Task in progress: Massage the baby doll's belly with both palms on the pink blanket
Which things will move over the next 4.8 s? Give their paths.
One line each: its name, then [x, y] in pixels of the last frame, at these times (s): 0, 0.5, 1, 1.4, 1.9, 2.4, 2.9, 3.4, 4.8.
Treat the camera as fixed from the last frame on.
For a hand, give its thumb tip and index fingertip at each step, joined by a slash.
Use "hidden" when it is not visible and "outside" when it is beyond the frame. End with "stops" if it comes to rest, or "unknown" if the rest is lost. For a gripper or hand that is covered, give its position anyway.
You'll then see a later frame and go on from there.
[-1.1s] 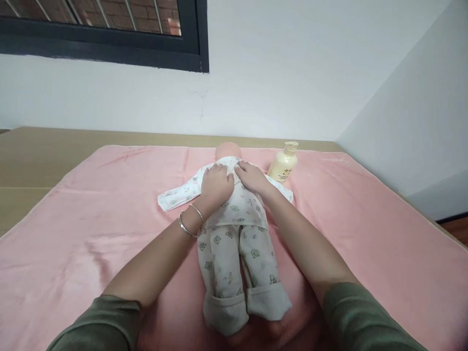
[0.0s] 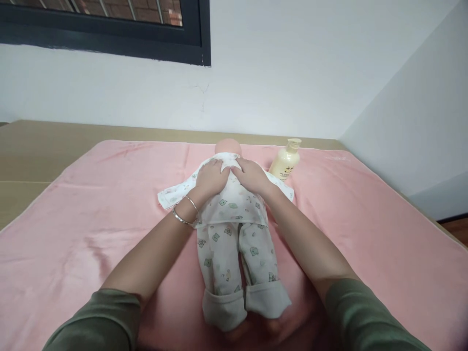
left hand: [227, 165]/[224, 164] [229, 167]/[228, 168] [223, 165]/[223, 165] [232, 174]/[228, 169] [227, 165]/[224, 166] [229, 168]/[225, 161] [224, 164]/[222, 159] [225, 165]/[223, 159] [227, 169]/[225, 170]

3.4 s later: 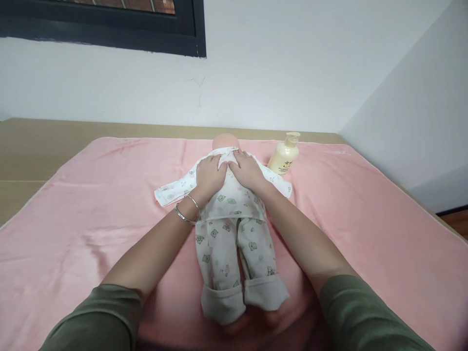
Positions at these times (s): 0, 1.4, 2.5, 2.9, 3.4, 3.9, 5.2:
left hand: [223, 160]/[221, 154] [224, 164]/[223, 165] [224, 167]/[227, 170] [220, 162]/[221, 166] [226, 166]/[228, 164] [223, 164]/[226, 166] [221, 161]/[223, 157]
right hand: [229, 160]/[232, 151] [231, 162]/[229, 161] [232, 162]/[233, 162] [230, 165]/[227, 165] [233, 161]/[233, 158] [231, 164]/[226, 160] [229, 161]/[229, 158]

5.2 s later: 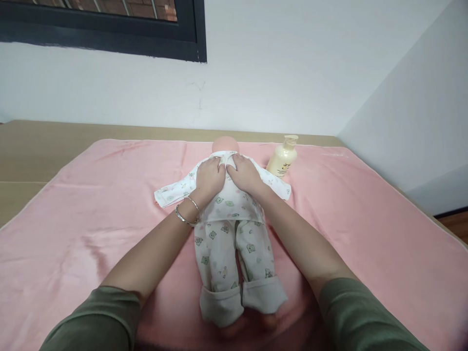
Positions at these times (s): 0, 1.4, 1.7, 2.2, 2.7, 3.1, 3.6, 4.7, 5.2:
left hand: [220, 163]/[222, 159] [220, 165]/[222, 165] [228, 171]/[229, 169] [221, 165]/[223, 165] [223, 169]/[223, 170] [221, 165]/[222, 163] [227, 168]/[229, 168] [221, 157]/[221, 161] [231, 162]/[225, 168]

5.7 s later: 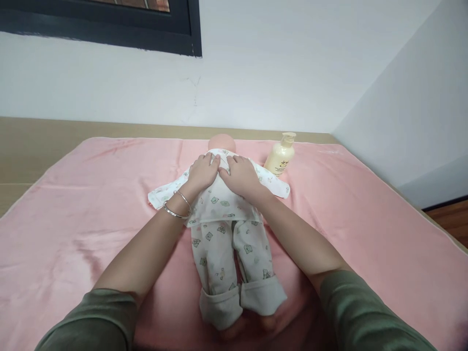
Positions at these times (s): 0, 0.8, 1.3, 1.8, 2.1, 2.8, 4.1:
right hand: [221, 166]/[225, 164] [226, 159]/[228, 154] [222, 167]/[224, 165] [227, 160]/[228, 156] [223, 167]/[224, 164] [224, 171]/[224, 169] [227, 163]/[229, 162]

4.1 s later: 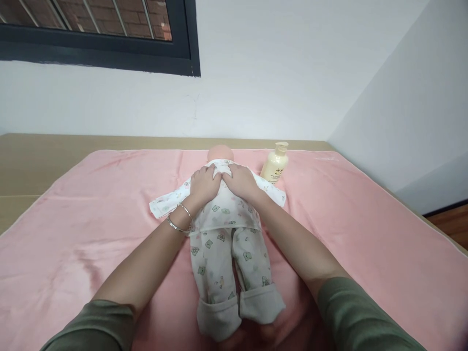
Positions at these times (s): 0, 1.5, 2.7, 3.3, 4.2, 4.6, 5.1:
left hand: [217, 171]/[213, 164] [222, 178]/[219, 178] [217, 175]/[221, 173] unknown

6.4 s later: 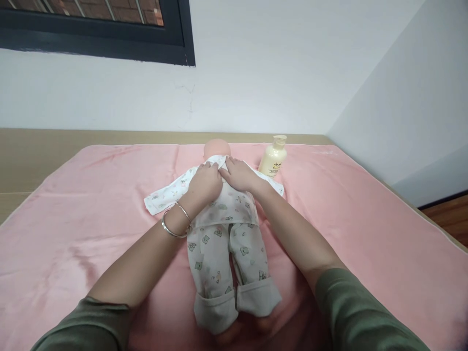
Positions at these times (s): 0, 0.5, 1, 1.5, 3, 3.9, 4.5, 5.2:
left hand: [216, 172]/[219, 172] [217, 173]/[217, 171] [211, 167]/[213, 171] [214, 171]/[216, 171] [219, 179]/[221, 176] [211, 165]/[215, 168] stops
right hand: [220, 168]/[224, 160] [221, 165]/[224, 160] [220, 175]/[219, 172] [223, 167]/[227, 163] [223, 166]/[223, 166] [221, 164]/[222, 158] [220, 166]/[218, 156] [220, 165]/[216, 154]

